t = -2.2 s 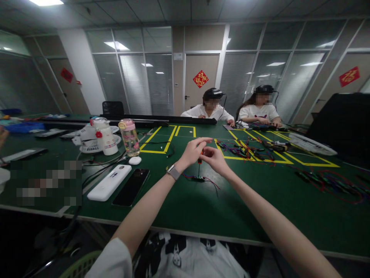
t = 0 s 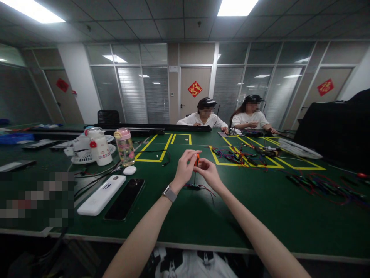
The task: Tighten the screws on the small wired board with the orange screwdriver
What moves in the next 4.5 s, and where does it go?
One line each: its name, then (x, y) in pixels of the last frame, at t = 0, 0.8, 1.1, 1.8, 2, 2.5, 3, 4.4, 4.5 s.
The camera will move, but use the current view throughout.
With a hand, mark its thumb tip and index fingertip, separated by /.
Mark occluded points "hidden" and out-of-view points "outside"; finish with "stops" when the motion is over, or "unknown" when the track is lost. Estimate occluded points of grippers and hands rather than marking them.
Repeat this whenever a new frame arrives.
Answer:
right hand: (192, 167)/(195, 163) (192, 168)/(194, 166) (192, 169)/(192, 168) (192, 168)/(190, 168) (192, 167)/(192, 163) (192, 167)/(194, 163) (207, 190)/(194, 182) (197, 189)/(197, 186) (198, 189)/(197, 187)

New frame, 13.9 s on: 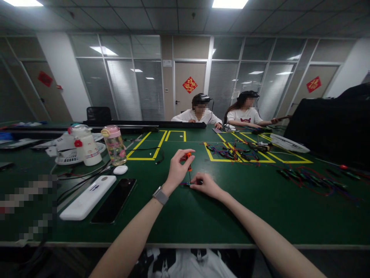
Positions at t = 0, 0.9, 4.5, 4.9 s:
right hand: (191, 187)/(191, 185) (191, 187)/(191, 185) (213, 186)/(194, 185) (190, 183)/(190, 172)

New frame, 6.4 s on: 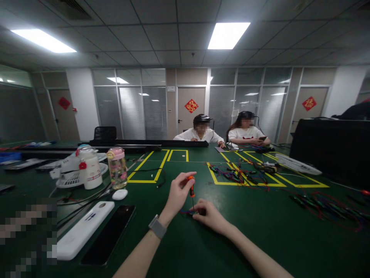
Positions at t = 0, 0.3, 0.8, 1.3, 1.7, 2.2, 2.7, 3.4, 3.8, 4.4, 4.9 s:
left hand: (194, 179)/(196, 173) (192, 179)/(196, 169) (194, 180)/(197, 172) (192, 178)/(194, 174) (192, 180)/(196, 170) (195, 185)/(198, 172) (192, 182)/(191, 173) (200, 190)/(197, 173) (197, 188)/(199, 172) (198, 189)/(201, 176) (192, 182)/(198, 174)

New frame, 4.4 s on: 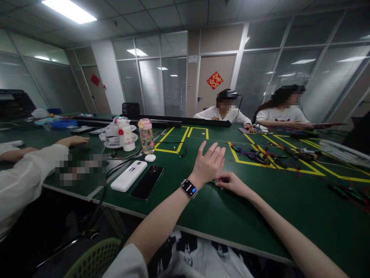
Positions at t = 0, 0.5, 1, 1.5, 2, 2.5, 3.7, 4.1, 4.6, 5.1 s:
left hand: (223, 160)/(227, 149) (217, 153)/(224, 147) (221, 158)/(221, 150) (221, 158)/(225, 149) (222, 159)/(227, 151) (221, 154)/(223, 149) (221, 158)/(225, 147) stops

